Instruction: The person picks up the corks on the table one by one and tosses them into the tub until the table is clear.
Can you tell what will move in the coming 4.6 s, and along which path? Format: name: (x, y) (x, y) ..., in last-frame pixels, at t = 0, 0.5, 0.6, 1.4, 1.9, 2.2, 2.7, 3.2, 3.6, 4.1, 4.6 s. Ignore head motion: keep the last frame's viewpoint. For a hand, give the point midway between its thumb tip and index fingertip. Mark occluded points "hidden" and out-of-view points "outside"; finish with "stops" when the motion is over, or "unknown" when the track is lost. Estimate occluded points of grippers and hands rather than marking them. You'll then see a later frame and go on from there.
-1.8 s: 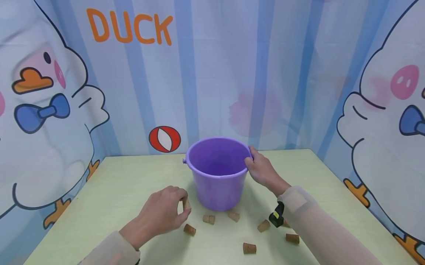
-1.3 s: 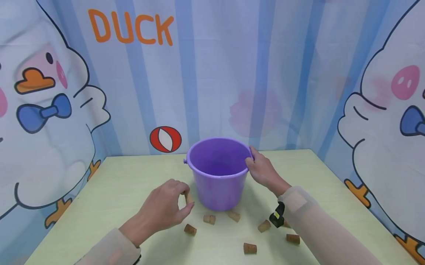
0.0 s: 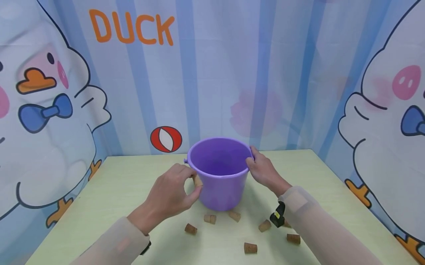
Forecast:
light tan cork: (197, 180) (200, 176) (202, 175) (208, 167) (211, 164) (212, 163) (215, 164) hidden hidden hidden hidden
left hand: (198, 181) (201, 176) (202, 176) (208, 168) (210, 166) (212, 165) (214, 165) (215, 160) (212, 161) (208, 163) (204, 169)

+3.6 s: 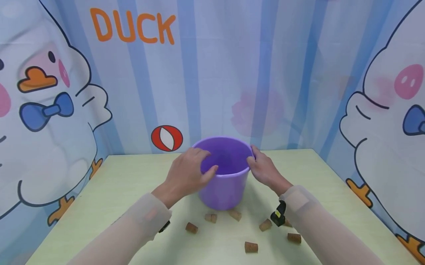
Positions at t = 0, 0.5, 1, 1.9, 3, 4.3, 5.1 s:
left hand: (213, 160) (209, 162) (205, 168) (200, 183) (197, 207) (194, 223) (195, 223)

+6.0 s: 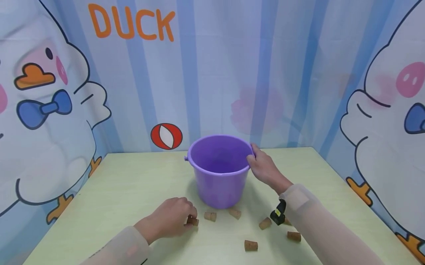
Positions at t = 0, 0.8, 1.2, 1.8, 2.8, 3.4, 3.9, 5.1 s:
dark brown cork: (193, 221) (194, 210) (195, 207) (200, 200) (204, 184) (208, 174) (211, 169) (216, 164)
left hand: (194, 218) (195, 208) (197, 205) (200, 199) (205, 184) (208, 175) (212, 169) (217, 164)

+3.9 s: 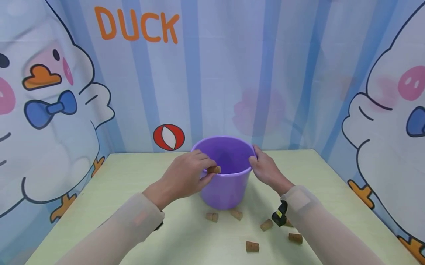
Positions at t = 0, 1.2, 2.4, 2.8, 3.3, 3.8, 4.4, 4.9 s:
left hand: (215, 170) (220, 165) (214, 166) (214, 169) (210, 175) (207, 181) (206, 189) (207, 198)

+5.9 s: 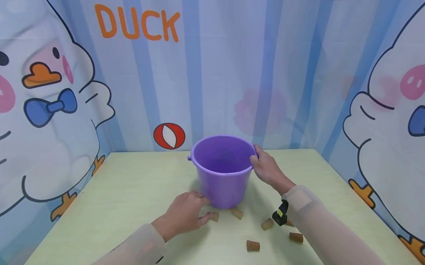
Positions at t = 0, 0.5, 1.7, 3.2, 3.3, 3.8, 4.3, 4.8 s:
light tan cork: (213, 216) (213, 216) (214, 216) (214, 216) (214, 215) (211, 211) (207, 208) (207, 204)

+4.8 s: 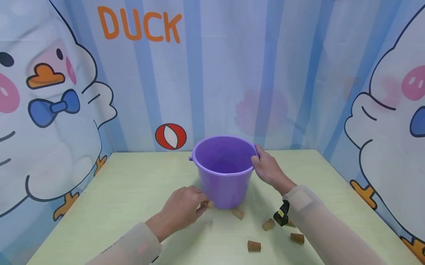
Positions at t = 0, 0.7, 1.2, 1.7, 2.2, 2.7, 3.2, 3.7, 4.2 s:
light tan cork: (208, 204) (210, 197) (212, 193) (214, 186) (214, 177) (216, 168) (219, 163) (219, 162) hidden
left hand: (207, 200) (211, 196) (212, 191) (213, 185) (213, 177) (214, 168) (216, 163) (218, 161) (213, 158)

